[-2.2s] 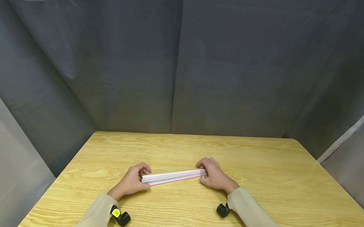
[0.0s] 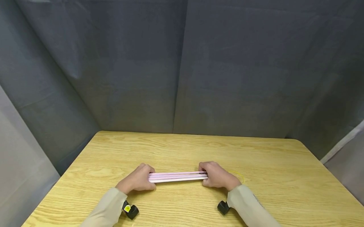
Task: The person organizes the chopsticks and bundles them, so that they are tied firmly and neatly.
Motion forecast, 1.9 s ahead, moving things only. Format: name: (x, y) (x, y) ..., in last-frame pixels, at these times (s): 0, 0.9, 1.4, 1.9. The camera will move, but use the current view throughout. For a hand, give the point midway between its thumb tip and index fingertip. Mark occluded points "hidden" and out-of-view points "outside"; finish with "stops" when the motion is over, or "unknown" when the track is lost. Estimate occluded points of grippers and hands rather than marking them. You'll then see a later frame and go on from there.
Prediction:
left hand: (159, 182) (158, 180) (162, 179) (172, 179)
right hand: (208, 176) (203, 167) (207, 166) (213, 161)

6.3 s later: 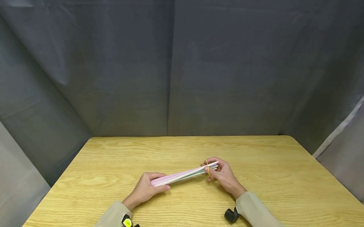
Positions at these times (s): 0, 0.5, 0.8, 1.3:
bunch of pastel chopsticks: (184, 175) (184, 174) (185, 174) (182, 166)

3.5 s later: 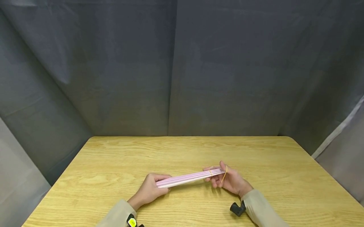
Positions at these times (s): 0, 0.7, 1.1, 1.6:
bunch of pastel chopsticks: (189, 178) (190, 176) (189, 175) (186, 168)
yellow rubber band: (222, 175) (216, 171) (215, 171) (211, 165)

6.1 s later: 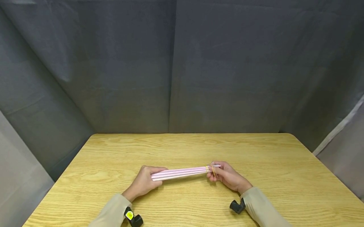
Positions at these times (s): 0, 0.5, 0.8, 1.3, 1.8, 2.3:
left hand: (170, 174) (171, 174) (170, 174) (171, 175) (172, 176) (176, 178)
right hand: (214, 168) (212, 165) (219, 162) (216, 164) (213, 167) (212, 168)

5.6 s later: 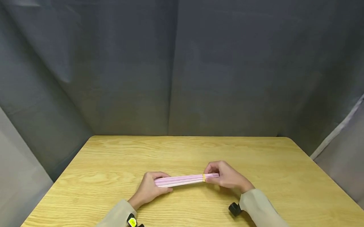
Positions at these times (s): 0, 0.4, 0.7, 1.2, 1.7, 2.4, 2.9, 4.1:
bunch of pastel chopsticks: (187, 180) (185, 181) (183, 185) (186, 182) (185, 182) (184, 186) (184, 183) (182, 184)
yellow rubber band: (204, 178) (203, 179) (200, 183) (202, 179) (201, 179) (200, 184) (199, 181) (197, 182)
right hand: (209, 177) (207, 179) (199, 185) (206, 179) (205, 181) (199, 186) (201, 181) (196, 184)

